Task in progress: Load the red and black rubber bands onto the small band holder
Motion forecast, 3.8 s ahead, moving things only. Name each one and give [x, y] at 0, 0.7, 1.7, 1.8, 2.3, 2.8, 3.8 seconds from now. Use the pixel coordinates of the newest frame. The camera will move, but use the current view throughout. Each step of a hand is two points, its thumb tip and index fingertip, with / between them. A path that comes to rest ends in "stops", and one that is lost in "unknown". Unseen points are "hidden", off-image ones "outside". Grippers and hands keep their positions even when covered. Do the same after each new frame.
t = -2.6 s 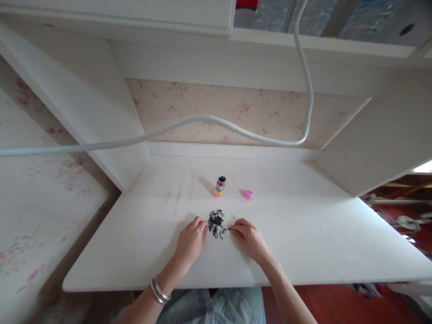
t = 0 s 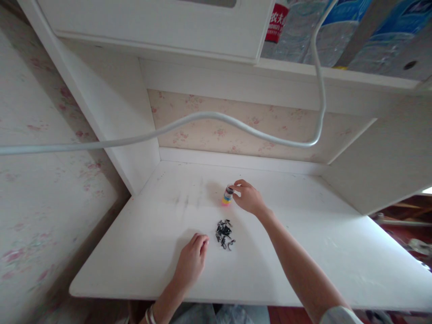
black rubber band: hidden [212, 229] [232, 186] [232, 187] hidden hidden hidden
black rubber band: hidden hidden hidden hidden [234, 242] [244, 204] hidden
left hand: [207, 242]/[211, 241] [210, 229]/[212, 228] [229, 189]/[233, 185] [228, 190]/[232, 186] [227, 190]/[230, 185] [223, 247]/[224, 240] [217, 236]/[220, 238]
right hand: [235, 194]/[228, 189] [240, 196]/[235, 187] [240, 238]/[235, 230] [239, 237]/[234, 232] [239, 243]/[233, 242] [248, 206]/[244, 205] [242, 223]/[238, 222]

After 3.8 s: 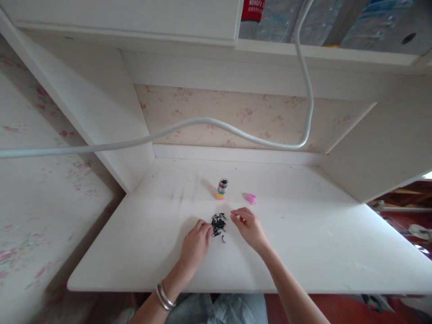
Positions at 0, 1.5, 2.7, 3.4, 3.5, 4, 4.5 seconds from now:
black rubber band: hidden [218, 212] [219, 196] [226, 180] [225, 180] hidden hidden
black rubber band: hidden hidden hidden hidden [224, 225] [229, 213] [225, 179]
left hand: [209, 229]/[213, 231] [216, 213]/[218, 212] [216, 197]/[217, 197] [224, 179]/[224, 181] [223, 178]/[224, 180] [215, 218]/[215, 217] [211, 232]/[215, 230]
right hand: [234, 215]/[230, 215] [236, 192]/[233, 191] [225, 226]/[222, 219] [226, 228]/[222, 224] [228, 226]/[223, 225] [234, 216]/[230, 215] [228, 180]/[225, 180]

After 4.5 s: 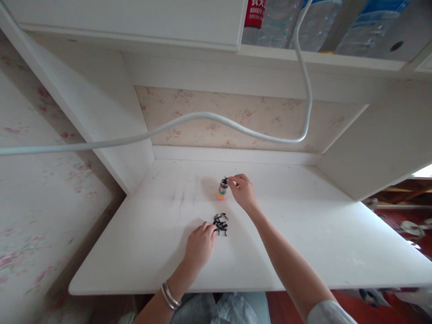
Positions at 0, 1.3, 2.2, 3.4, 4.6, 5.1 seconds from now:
small colorful band holder: [223, 188] [223, 188] [223, 188] [223, 188] [220, 189] [214, 200]
black rubber band: [216, 229] [209, 212] hidden hidden hidden [213, 188]
left hand: [214, 232]/[217, 229] [208, 213]/[210, 212] [202, 227]/[205, 228] [202, 228]/[205, 229] [201, 227]/[204, 228] [212, 192]/[211, 189]
right hand: [229, 180]/[227, 180] [230, 190]/[224, 185] [225, 184]/[225, 185] [221, 187]/[218, 184] [222, 188]/[223, 178] [215, 199]/[218, 182]

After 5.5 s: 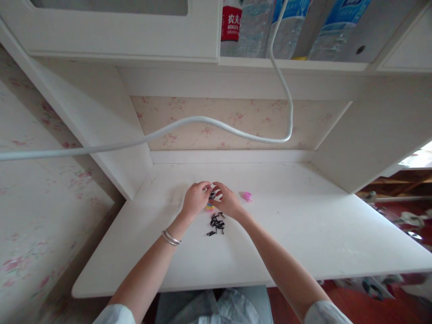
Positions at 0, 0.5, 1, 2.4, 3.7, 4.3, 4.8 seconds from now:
black rubber band: hidden hidden [222, 213] [211, 190] hidden hidden hidden
black rubber band: hidden hidden hidden [210, 233] [202, 199] [210, 191] hidden
left hand: [211, 188]/[212, 185] [211, 193]/[214, 187] [208, 197]/[217, 192] [204, 235]/[207, 231] [198, 202]/[200, 201] [207, 193]/[210, 193] [209, 192]/[213, 192]
right hand: [211, 201]/[212, 184] [225, 213]/[226, 200] [225, 213]/[222, 214] [215, 190]/[211, 191] [217, 199]/[209, 194] [230, 203]/[224, 197] [238, 233]/[232, 228]

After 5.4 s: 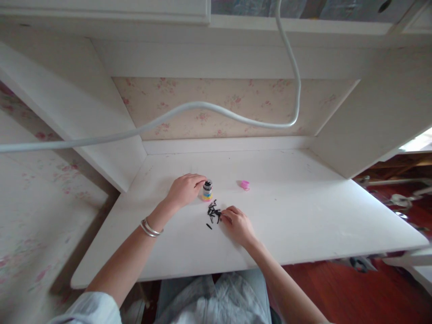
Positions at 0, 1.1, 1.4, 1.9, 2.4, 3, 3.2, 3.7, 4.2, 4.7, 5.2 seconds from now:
black rubber band: [220, 215] [211, 182] [207, 180] [207, 180] hidden hidden hidden hidden hidden hidden hidden
black rubber band: [209, 226] [209, 226] [209, 226] [199, 212] [204, 182] [209, 183] hidden hidden hidden hidden hidden
black rubber band: hidden hidden hidden hidden hidden hidden hidden [222, 213] [227, 203] [212, 182] [208, 180]
left hand: [203, 182]/[208, 182] [205, 226]/[208, 229] [202, 226]/[206, 230] [194, 213]/[197, 213] [201, 184]/[202, 184] [203, 185]/[208, 183] [201, 187]/[211, 181] [202, 190]/[211, 184] [201, 187]/[210, 183] [201, 214]/[206, 210] [207, 222]/[209, 224]
right hand: [224, 216]/[220, 214] [218, 179]/[213, 179] [212, 179]/[208, 180] [212, 181]/[208, 182] [224, 199]/[220, 200] [226, 219]/[221, 216] [225, 216]/[221, 211] [226, 214]/[222, 215] [232, 206]/[230, 209] [217, 181]/[214, 183] [214, 181]/[209, 181]

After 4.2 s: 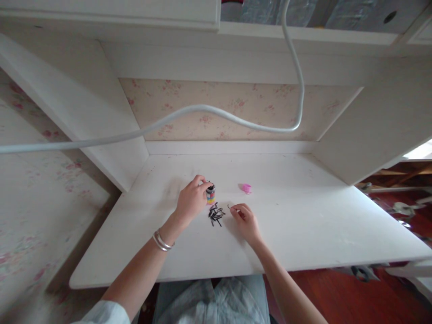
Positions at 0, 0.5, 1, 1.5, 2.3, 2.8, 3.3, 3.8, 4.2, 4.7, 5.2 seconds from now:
black rubber band: [229, 206] [214, 184] [210, 182] hidden hidden hidden hidden hidden hidden hidden hidden
black rubber band: hidden hidden hidden [211, 216] [197, 204] [210, 186] [210, 185] hidden hidden hidden hidden
black rubber band: hidden hidden hidden hidden hidden hidden hidden hidden hidden [220, 215] [228, 199]
black rubber band: hidden hidden hidden hidden hidden hidden hidden hidden hidden [210, 220] [199, 232]
left hand: [203, 189]/[212, 186] [202, 216]/[207, 212] [208, 224]/[209, 227] [211, 223]/[210, 224] [194, 206]/[198, 204] [206, 187]/[210, 185] [208, 189]/[210, 184] [203, 200]/[205, 198] [222, 229]/[218, 226] [209, 223]/[211, 224] [194, 229]/[197, 232]
right hand: [233, 209]/[231, 212] [219, 184]/[216, 185] [216, 183]/[211, 184] [217, 196]/[209, 190] [215, 193]/[210, 189] [221, 191]/[215, 187] [230, 218]/[224, 212] [227, 214]/[225, 217] [227, 217]/[225, 217] [223, 217]/[221, 216] [230, 200]/[226, 202]

